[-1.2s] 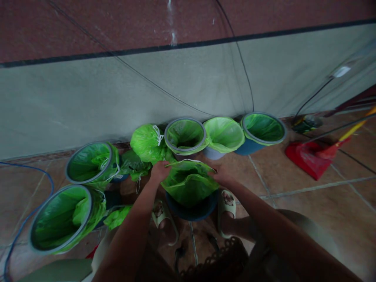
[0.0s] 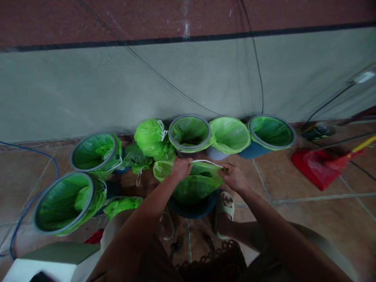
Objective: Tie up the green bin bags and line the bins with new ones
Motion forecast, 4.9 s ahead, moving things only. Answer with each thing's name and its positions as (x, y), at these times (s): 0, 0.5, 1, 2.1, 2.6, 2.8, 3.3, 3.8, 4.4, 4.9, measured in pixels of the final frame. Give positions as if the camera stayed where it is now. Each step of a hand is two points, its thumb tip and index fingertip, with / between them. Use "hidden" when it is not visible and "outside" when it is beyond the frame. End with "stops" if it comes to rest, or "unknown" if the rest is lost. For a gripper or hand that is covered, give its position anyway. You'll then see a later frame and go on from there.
green drawstring bin bag with rubbish: (191, 183) (193, 187) (191, 188) (190, 191) (191, 191) (191, 191) (189, 192) (193, 192) (194, 190) (194, 188)
left hand: (192, 165)/(193, 164) (195, 168)/(200, 164) (195, 168)/(201, 164) (199, 169)/(202, 163) (199, 172)/(204, 164) (195, 171)/(202, 164) (188, 167)/(193, 161) (195, 168)/(199, 161) (189, 193)/(188, 191) (190, 186)/(192, 187)
right hand: (219, 171)/(215, 167) (206, 167)/(202, 162) (204, 171)/(199, 165) (204, 172)/(201, 174) (205, 172)/(202, 173) (204, 172)/(200, 174) (196, 178)/(196, 180) (201, 167)/(200, 173) (204, 165)/(202, 167) (203, 165)/(201, 167)

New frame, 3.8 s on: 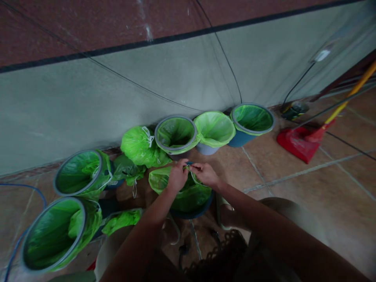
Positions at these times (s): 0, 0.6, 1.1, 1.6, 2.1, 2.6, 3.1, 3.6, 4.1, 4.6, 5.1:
green drawstring bin bag with rubbish: (187, 193) (188, 191) (188, 189) (189, 186) (188, 186) (184, 191) (191, 191) (192, 191) (195, 192) (189, 190) (193, 192)
left hand: (186, 169)/(189, 161) (185, 195)/(183, 194) (184, 188)/(187, 188) (185, 182)/(188, 182) (184, 167)/(184, 167) (177, 153)/(176, 154) (196, 168)/(198, 171) (193, 170)/(193, 177) (199, 174)/(201, 182) (192, 174)/(192, 176) (188, 176)/(196, 175)
right hand: (190, 167)/(191, 173) (193, 165)/(192, 166) (192, 164)/(191, 167) (192, 161)/(192, 163) (193, 157)/(193, 159) (185, 166)/(187, 164) (192, 159)/(194, 164) (195, 153)/(193, 151) (199, 148)/(191, 151) (196, 176)/(198, 184) (187, 178)/(191, 178)

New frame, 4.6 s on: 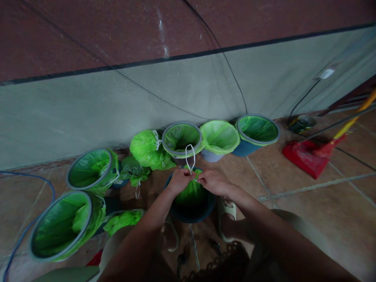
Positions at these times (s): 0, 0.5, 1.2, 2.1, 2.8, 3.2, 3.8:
left hand: (196, 177)/(195, 179) (192, 178)/(200, 178) (193, 173)/(197, 174) (194, 171)/(192, 173) (198, 173)/(197, 172) (194, 175)/(194, 171) (192, 173)/(193, 164)
right hand: (200, 180)/(201, 187) (191, 180)/(194, 180) (203, 168)/(204, 173) (194, 169)/(202, 179) (194, 174)/(193, 176) (198, 177)/(199, 181) (194, 174)/(194, 179)

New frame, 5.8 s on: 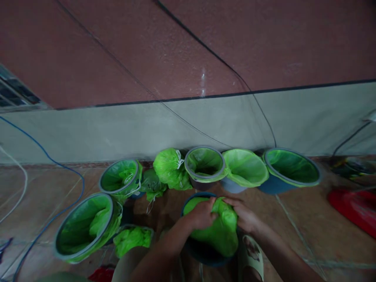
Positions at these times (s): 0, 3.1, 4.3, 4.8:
green drawstring bin bag with rubbish: (216, 227) (159, 205) stops
empty green bin bag: (132, 239) hidden (145, 202) (157, 207)
left hand: (219, 214)/(218, 205) (124, 204)/(128, 196) (134, 249)/(124, 243) unknown

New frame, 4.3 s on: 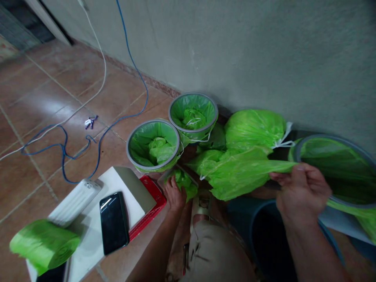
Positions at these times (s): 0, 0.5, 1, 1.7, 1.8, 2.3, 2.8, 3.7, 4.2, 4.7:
empty green bin bag: (244, 172) (316, 219) hidden hidden hidden hidden hidden hidden hidden hidden

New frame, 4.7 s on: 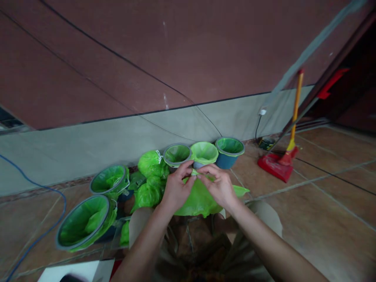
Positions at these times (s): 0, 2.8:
empty green bin bag: (201, 199) (217, 176)
left hand: (196, 177)/(194, 162) (171, 181)/(180, 168)

